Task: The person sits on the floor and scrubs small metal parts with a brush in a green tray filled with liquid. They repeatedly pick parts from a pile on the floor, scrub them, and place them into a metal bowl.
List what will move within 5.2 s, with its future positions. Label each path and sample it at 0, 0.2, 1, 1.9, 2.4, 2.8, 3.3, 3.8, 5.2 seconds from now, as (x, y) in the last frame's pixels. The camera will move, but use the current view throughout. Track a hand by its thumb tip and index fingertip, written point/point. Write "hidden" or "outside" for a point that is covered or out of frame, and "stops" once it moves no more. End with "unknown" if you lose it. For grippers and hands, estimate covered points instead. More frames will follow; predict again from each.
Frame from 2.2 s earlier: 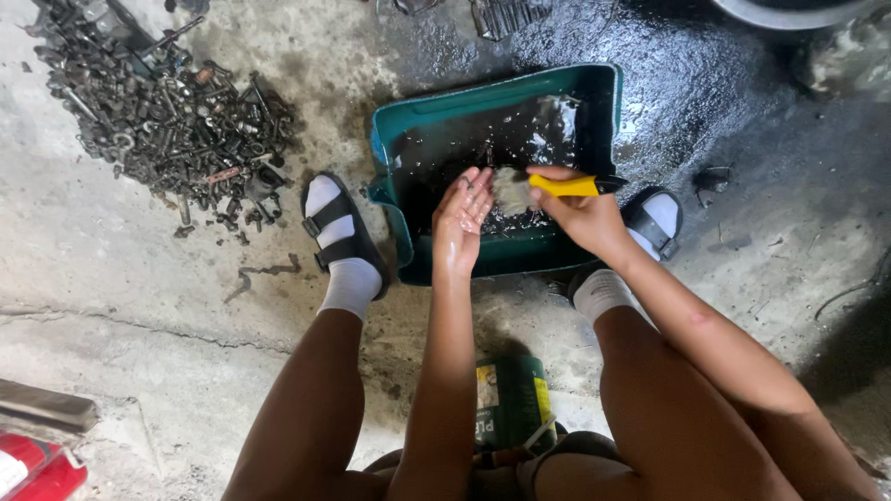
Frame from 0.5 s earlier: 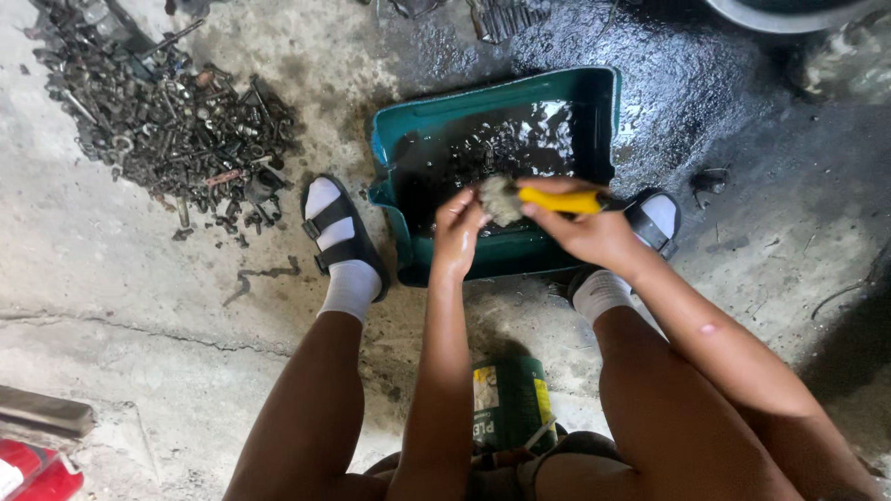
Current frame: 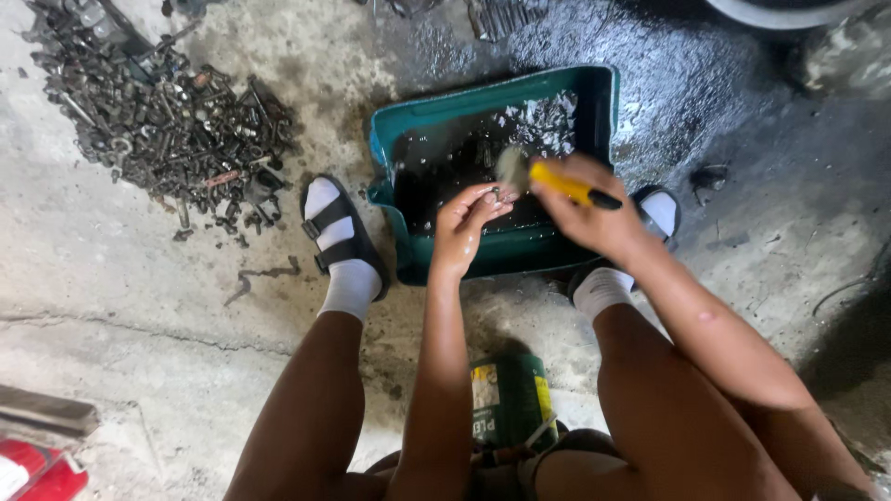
yellow-handled brush: (554, 180) (557, 162) (568, 164) (552, 166) (547, 171) (577, 180) (547, 200) (563, 161) (536, 218)
small metal nut: (496, 193) (484, 185) hidden hidden (485, 175) (493, 173) (486, 181) (480, 189) hidden
left hand: (490, 194)/(500, 186) (480, 193)/(486, 183) (466, 185)/(467, 174) (498, 166)/(481, 164) (479, 173)/(490, 157) (484, 177)/(496, 166) (487, 176)/(504, 181) (471, 185)/(487, 183) (476, 191)/(492, 198)
right hand: (536, 189)/(538, 166) (549, 166)/(548, 144) (547, 167)/(550, 145) (558, 188)/(539, 131) (552, 188)/(529, 131) (549, 187)/(546, 161) (532, 206)/(531, 182) (558, 169)/(553, 135) (523, 214)/(518, 189)

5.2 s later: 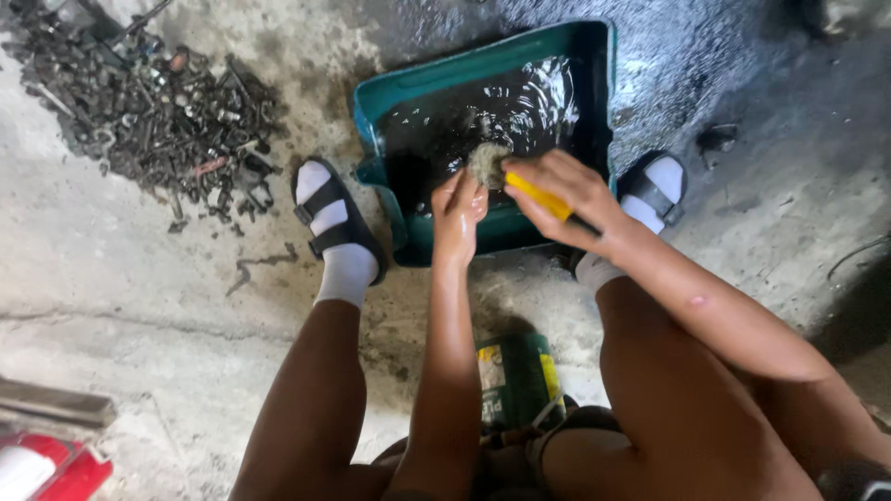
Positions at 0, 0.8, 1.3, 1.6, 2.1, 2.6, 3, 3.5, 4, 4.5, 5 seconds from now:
yellow-handled brush: (530, 192) (572, 153) (550, 177) (550, 139) (550, 171) (529, 192) (545, 163) (508, 202) (533, 161) (550, 151) (502, 196)
small metal nut: hidden (463, 164) (459, 165) (457, 166) (454, 164) (456, 169) (457, 174) (465, 176) (473, 178) (454, 187) (466, 179)
left hand: (470, 167)/(487, 173) (449, 162)/(464, 157) (466, 166)/(484, 158) (445, 165)/(463, 157) (443, 165)/(457, 154) (462, 160)/(480, 150) (442, 170)/(457, 152) (450, 167)/(476, 156) (459, 168)/(470, 167) (444, 170)/(457, 157) (457, 168)/(476, 150)
right hand: (518, 188)/(511, 162) (546, 159)/(545, 133) (527, 190)/(528, 157) (540, 143)/(536, 114) (520, 178)/(518, 153) (513, 200)/(505, 170) (553, 183)/(525, 128) (498, 217)/(483, 190) (519, 183)/(508, 158) (548, 173)/(535, 120) (492, 208)/(482, 182)

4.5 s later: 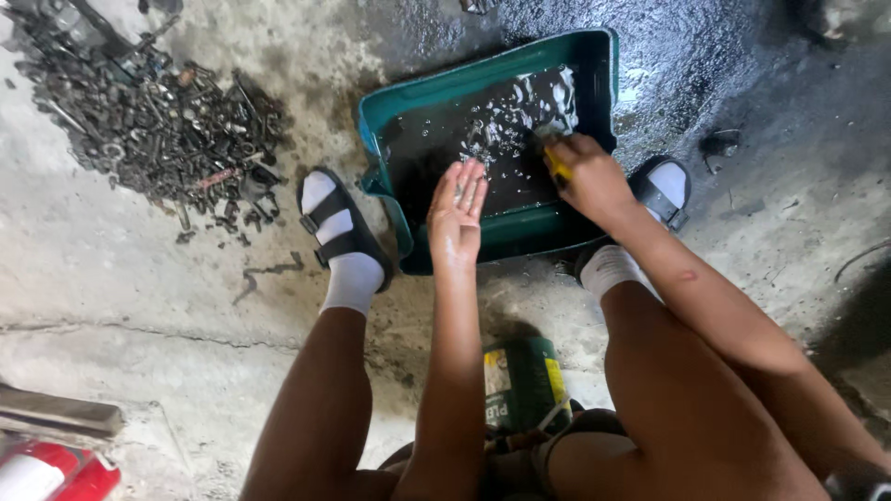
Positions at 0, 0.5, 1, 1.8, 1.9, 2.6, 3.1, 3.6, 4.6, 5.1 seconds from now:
yellow-handled brush: (554, 159) (507, 204) (533, 173) (519, 193) (507, 204) (521, 179) (532, 185) (507, 190) (551, 165) (513, 184)
small metal nut: (458, 195) (470, 186) (483, 178) hidden hidden hidden (453, 184) (454, 183) (454, 181) (462, 182)
left hand: (448, 178)/(460, 165) (460, 175)/(479, 158) (475, 178)/(480, 163) (454, 176)/(472, 162) (466, 174)/(479, 156) (469, 178)/(481, 168) (442, 180)/(454, 168) (457, 172)/(483, 160) (437, 173)/(460, 158) (457, 175)/(483, 162)
right hand: (551, 180)/(538, 128) (497, 216)/(487, 190) (519, 179)/(518, 157) (501, 204)/(497, 177) (503, 213)/(486, 186) (504, 190)/(503, 169) (546, 203)/(513, 161) (491, 202)/(479, 177) (552, 180)/(537, 138) (497, 191)/(490, 169)

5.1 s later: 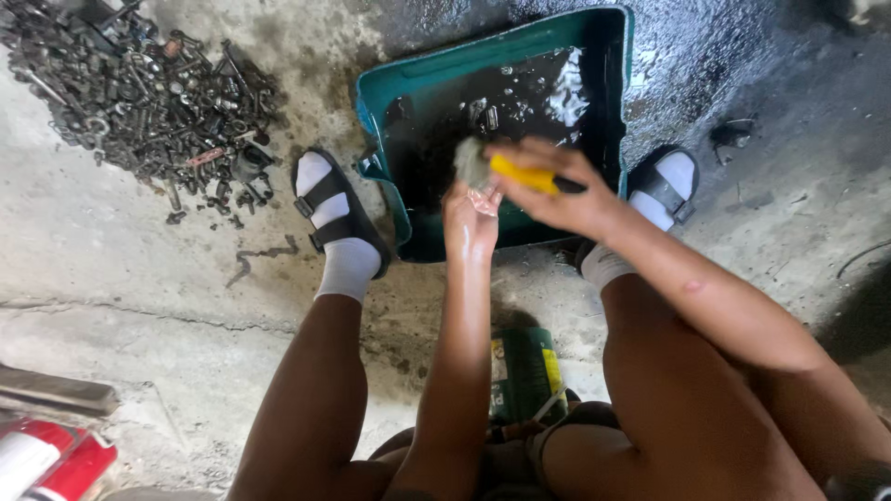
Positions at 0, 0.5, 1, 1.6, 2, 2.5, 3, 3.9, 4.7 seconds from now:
yellow-handled brush: (517, 171) (543, 154) (556, 147) (529, 173) (548, 154) (565, 123) (544, 179) (542, 169) (528, 197)
small metal nut: (463, 167) (470, 169) (463, 157) (475, 165) (482, 170) (461, 164) (459, 168) (455, 160) hidden
left hand: (458, 160)/(485, 146) (458, 161)/(482, 150) (461, 160)/(468, 147) (460, 164)/(469, 151) (468, 166)/(484, 157) (446, 164)/(464, 154) (446, 162)/(468, 155) (449, 165)/(457, 145) (465, 161)/(476, 172)
right hand: (499, 178)/(493, 155) (516, 159)/(515, 133) (564, 166)/(539, 113) (509, 186)/(498, 154) (524, 161)/(521, 136) (561, 134)/(551, 100) (514, 186)/(508, 157) (547, 176)/(517, 142) (526, 193)/(511, 161)

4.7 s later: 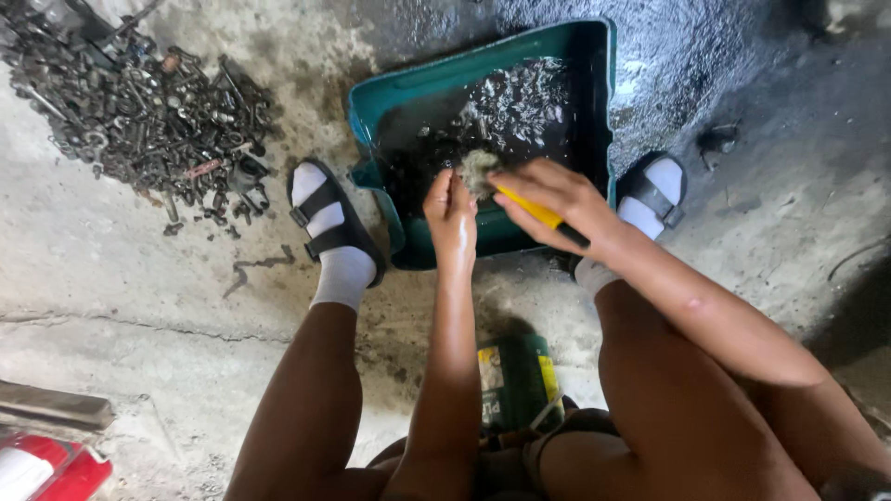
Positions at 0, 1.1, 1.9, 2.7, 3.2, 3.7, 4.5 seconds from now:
yellow-handled brush: (519, 203) (515, 179) (531, 210) (555, 176) (538, 179) (553, 183) (536, 147)
left hand: (458, 169)/(469, 180) (467, 179)/(472, 179) (582, 72)/(582, 57) (469, 129)/(477, 100) (482, 159)/(497, 157) (483, 157)/(503, 145) (472, 148)/(479, 154)
right hand: (517, 199)/(501, 167) (504, 187)/(490, 162) (522, 210)/(523, 206) (544, 180)/(543, 156) (527, 185)/(517, 162) (525, 185)/(523, 156) (543, 165)/(522, 121)

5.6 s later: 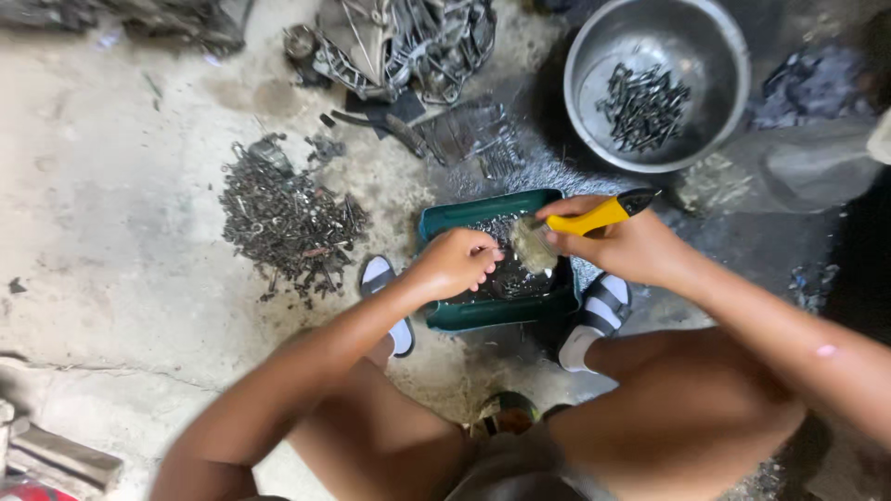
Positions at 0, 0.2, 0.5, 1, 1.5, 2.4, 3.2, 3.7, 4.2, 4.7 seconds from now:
yellow-handled brush: (578, 224) (585, 253) (557, 290) (558, 283) (553, 289) (578, 282) (576, 285) (570, 287) (582, 274) (563, 302)
slim metal bolt: (493, 250) (494, 251) (495, 251) (496, 251) (503, 251) (517, 251) (505, 245) (505, 254) (517, 249) (508, 250)
left hand: (496, 252)/(498, 261) (501, 257)/(508, 267) (506, 261)/(514, 271) (490, 253)/(505, 253) (492, 254)/(504, 257) (504, 254)/(519, 245) (489, 244)/(501, 266) (487, 246)/(501, 257) (502, 251)/(518, 243) (500, 248)/(513, 254)
right hand: (552, 243)/(544, 220) (550, 257)/(550, 229) (536, 280)/(536, 258) (533, 275)/(534, 255) (532, 281)/(533, 259) (552, 272)/(558, 251) (550, 271)/(557, 251) (551, 270)/(555, 253) (553, 266)/(562, 242) (541, 282)/(545, 264)

